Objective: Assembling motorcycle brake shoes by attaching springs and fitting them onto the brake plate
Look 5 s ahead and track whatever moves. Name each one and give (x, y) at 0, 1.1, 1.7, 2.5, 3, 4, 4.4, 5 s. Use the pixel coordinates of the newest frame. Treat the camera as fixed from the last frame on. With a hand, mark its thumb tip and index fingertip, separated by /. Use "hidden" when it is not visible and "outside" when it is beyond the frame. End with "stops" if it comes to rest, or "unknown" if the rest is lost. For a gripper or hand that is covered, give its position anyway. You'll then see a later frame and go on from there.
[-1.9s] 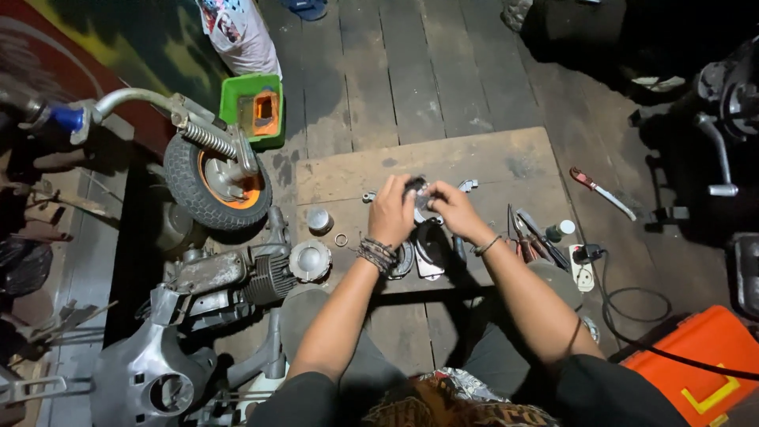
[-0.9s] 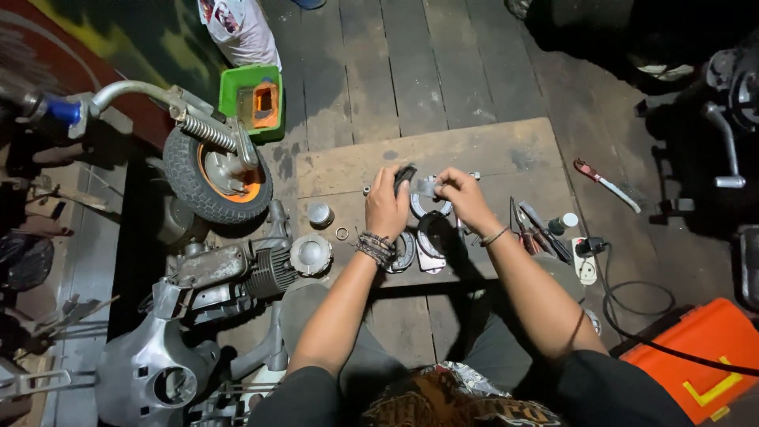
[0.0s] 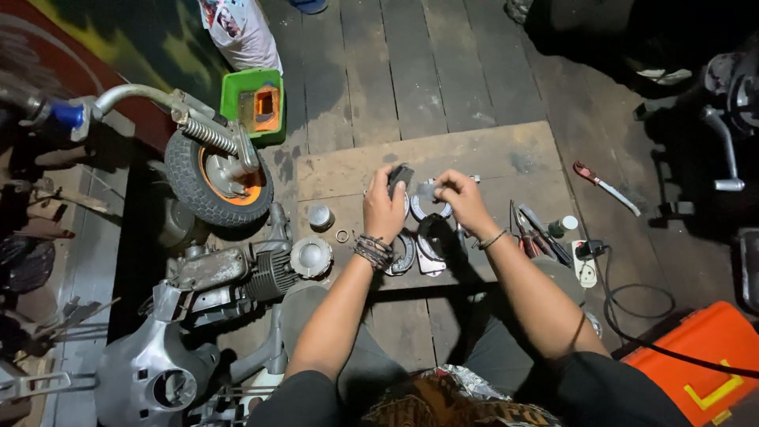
left hand: (401, 182)/(395, 167) (394, 179)/(386, 166) (405, 188)/(398, 173) (399, 186)/(391, 171) (395, 183)/(388, 168) (395, 181)/(388, 166) (390, 181)/(382, 168) (406, 175)/(400, 184)
right hand: (435, 193)/(431, 188) (428, 199)/(426, 194) (439, 188)/(438, 184) (436, 192)/(434, 188) (428, 200)/(428, 196) (439, 184)/(439, 180) (445, 180)/(443, 179) (440, 176)/(441, 188)

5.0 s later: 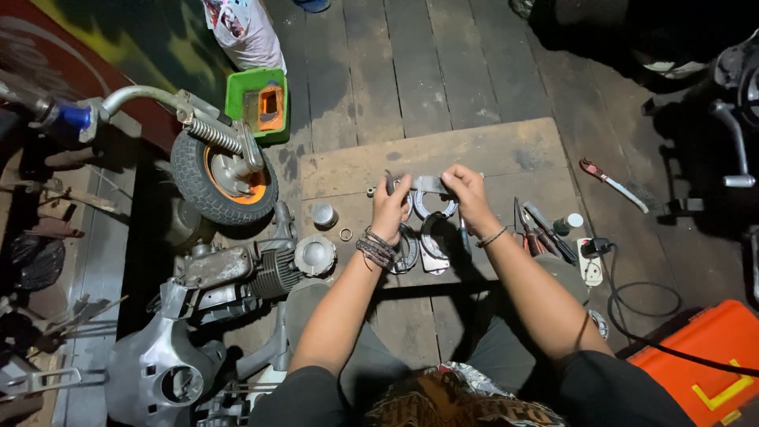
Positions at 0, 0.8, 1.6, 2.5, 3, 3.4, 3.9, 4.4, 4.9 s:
curved metal brake shoe: (429, 184) (420, 194) (419, 170) (424, 182) (428, 187) (426, 187) (427, 192) (423, 189) (421, 192)
dark folded sandpaper: (390, 183) (389, 183) (382, 189) (417, 169) (416, 171) (413, 173) (411, 178) (414, 175) (417, 171)
left hand: (409, 173)/(403, 181) (402, 190)/(397, 180) (395, 185)/(391, 184) (403, 187)/(402, 177) (412, 193)/(408, 184) (408, 192)/(405, 183) stops
right hand: (443, 174)/(444, 185) (417, 203)/(426, 195) (409, 228)/(411, 224) (440, 185)/(441, 177) (437, 193)/(437, 182) (433, 197)/(432, 186) (431, 200)/(423, 181) (434, 196)/(425, 176) (437, 194)/(428, 175)

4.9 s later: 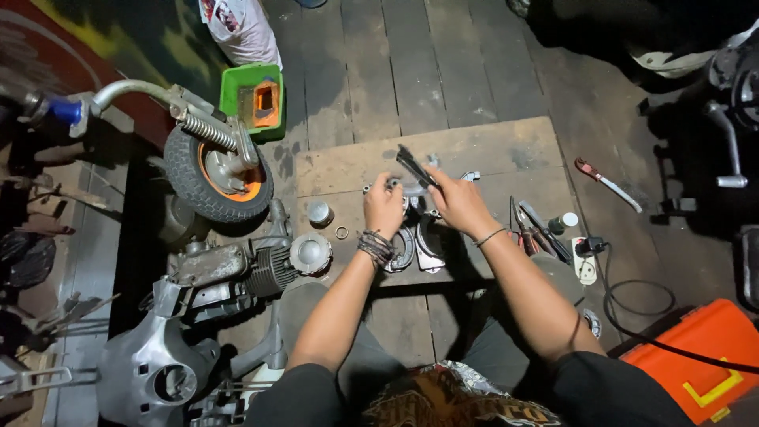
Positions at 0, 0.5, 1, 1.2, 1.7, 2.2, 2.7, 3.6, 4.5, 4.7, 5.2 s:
curved metal brake shoe: (419, 189) (414, 188) (419, 188) (423, 192) (425, 194) (428, 192) (430, 204) (415, 199) (420, 203) (410, 200) (409, 200)
dark folded sandpaper: (415, 167) (419, 165) (430, 166) (422, 171) (425, 171) (453, 151) (443, 159) (424, 181) (413, 185) (423, 179) (420, 184)
left hand: (403, 190)/(396, 177) (395, 187)/(395, 176) (398, 188)/(395, 178) (406, 190)/(404, 179) (406, 192)/(404, 183) (406, 191)/(413, 183) (443, 224)/(425, 207) (410, 210)/(404, 200) (417, 220)/(412, 208) (404, 213)/(399, 205) (407, 215)/(399, 205)
right hand: (435, 191)/(426, 172) (440, 189)/(430, 168) (448, 189)/(439, 170) (441, 192)/(431, 174) (443, 191)/(436, 176) (450, 171)/(461, 157) (435, 186)/(444, 172) (445, 195)/(445, 186) (440, 198)/(438, 189) (444, 195)/(444, 186) (440, 199)/(440, 190)

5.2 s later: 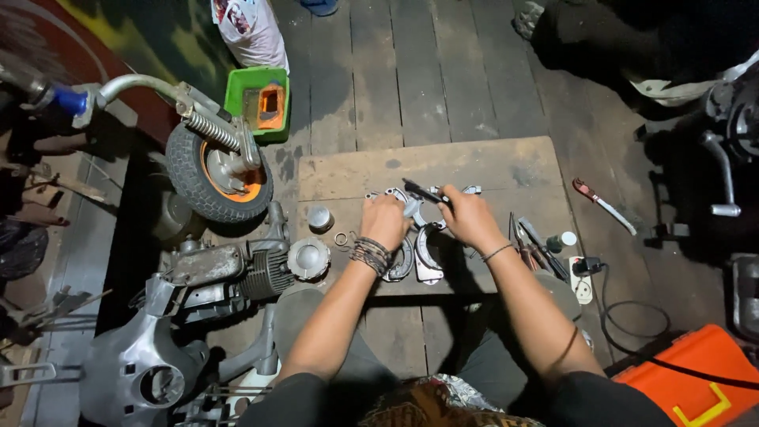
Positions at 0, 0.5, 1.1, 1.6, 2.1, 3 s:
curved metal brake shoe: (412, 208) (425, 213) (413, 207) (418, 207) (427, 212) (431, 216)
left hand: (408, 222)/(401, 212) (421, 230)/(417, 216) (405, 223)/(402, 214) (413, 227)/(408, 212) (423, 232)/(418, 217) (422, 236)/(417, 223)

